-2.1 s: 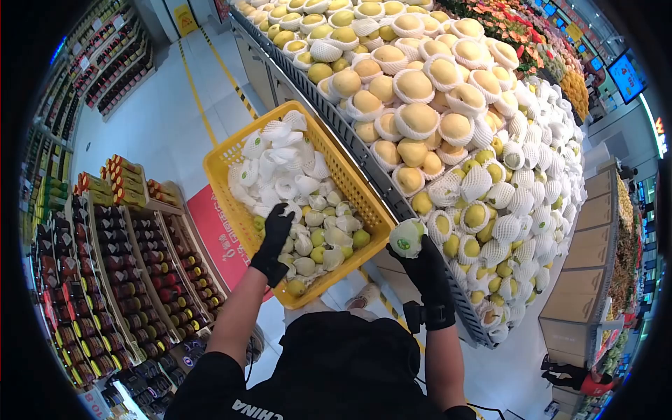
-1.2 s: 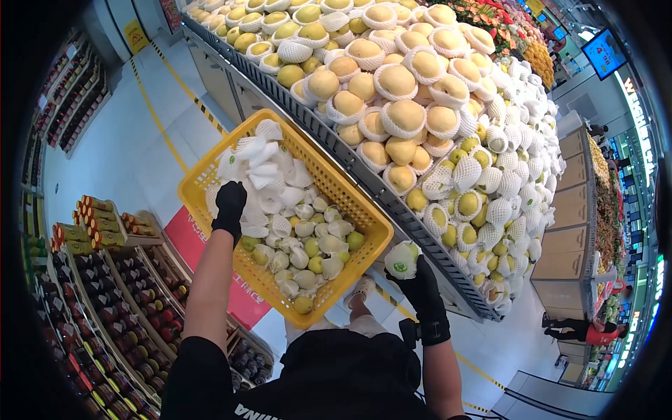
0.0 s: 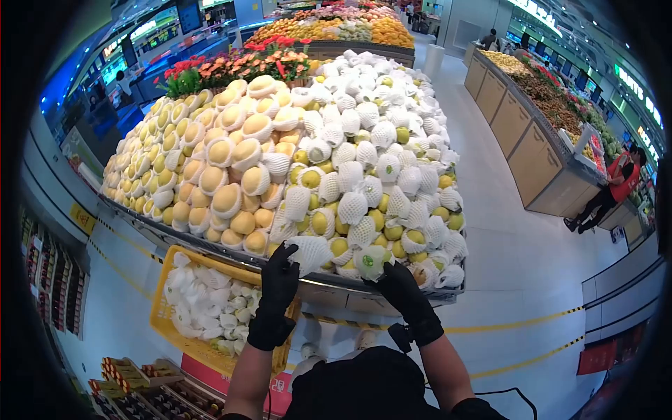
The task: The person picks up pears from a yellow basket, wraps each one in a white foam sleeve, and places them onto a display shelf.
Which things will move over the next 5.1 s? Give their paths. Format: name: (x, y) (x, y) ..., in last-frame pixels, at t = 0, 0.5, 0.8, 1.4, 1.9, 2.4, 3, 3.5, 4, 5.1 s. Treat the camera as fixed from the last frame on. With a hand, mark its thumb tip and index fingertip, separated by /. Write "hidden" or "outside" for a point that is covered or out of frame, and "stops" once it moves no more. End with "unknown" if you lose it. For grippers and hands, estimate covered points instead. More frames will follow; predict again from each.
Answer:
green pear in thin wrapper: (371, 262) (414, 230) (388, 221) (384, 217) (392, 222) (395, 212) (397, 214) (392, 209) (387, 209) (383, 206)
white foam net sleeve: (308, 253) (371, 231) (361, 220) (370, 213) (379, 218) (379, 207) (376, 209) (373, 207) stops
left hand: (294, 266)/(294, 250) (360, 243)/(362, 222) (356, 234)/(360, 210) (365, 228)/(375, 203) (373, 229)/(380, 201) (375, 228)/(371, 207) (360, 207)/(357, 195) (366, 215)/(368, 203) (371, 224)/(367, 203) (366, 218)/(371, 209)
right hand: (383, 266)/(372, 256) (417, 242)/(416, 229) (383, 236)/(395, 217) (375, 232)/(390, 209) (383, 236)/(396, 218) (382, 226)/(403, 209) (390, 227)/(400, 210) (388, 222)/(394, 207) (385, 221)/(388, 205) (386, 219)/(390, 199)

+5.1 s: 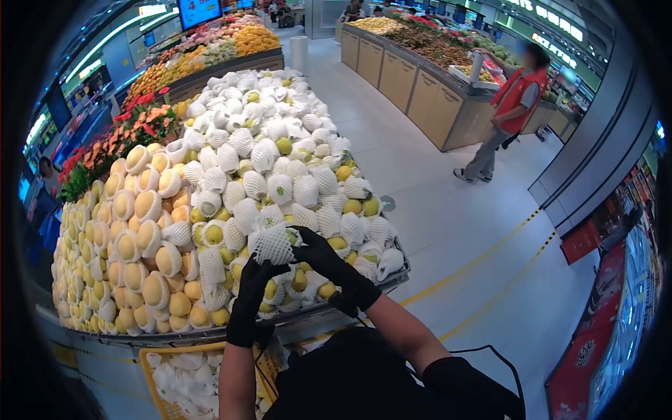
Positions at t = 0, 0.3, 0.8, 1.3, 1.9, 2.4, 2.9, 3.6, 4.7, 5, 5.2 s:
green pear in thin wrapper: (282, 240) (283, 244) (271, 250) (269, 247) (276, 250) (272, 248) (264, 249) (269, 249) (275, 248) (280, 248) (285, 247)
left hand: (271, 262)/(273, 249) (272, 266)/(263, 242) (255, 260)/(263, 243) (270, 265)/(265, 246) (274, 264)/(270, 249) (277, 270)/(273, 254) (279, 273)/(262, 249) (275, 272)/(256, 237) (282, 268)/(257, 245) (269, 262)/(263, 246) (273, 262)/(260, 244)
right hand: (291, 252)/(287, 228) (290, 258)/(288, 232) (281, 256)/(279, 242) (285, 249)/(285, 241) (283, 245)/(282, 245) (285, 249)/(282, 243) (283, 254)/(280, 243) (284, 265)/(281, 237) (285, 259)/(284, 240) (285, 259)/(282, 241) (287, 252)/(287, 238)

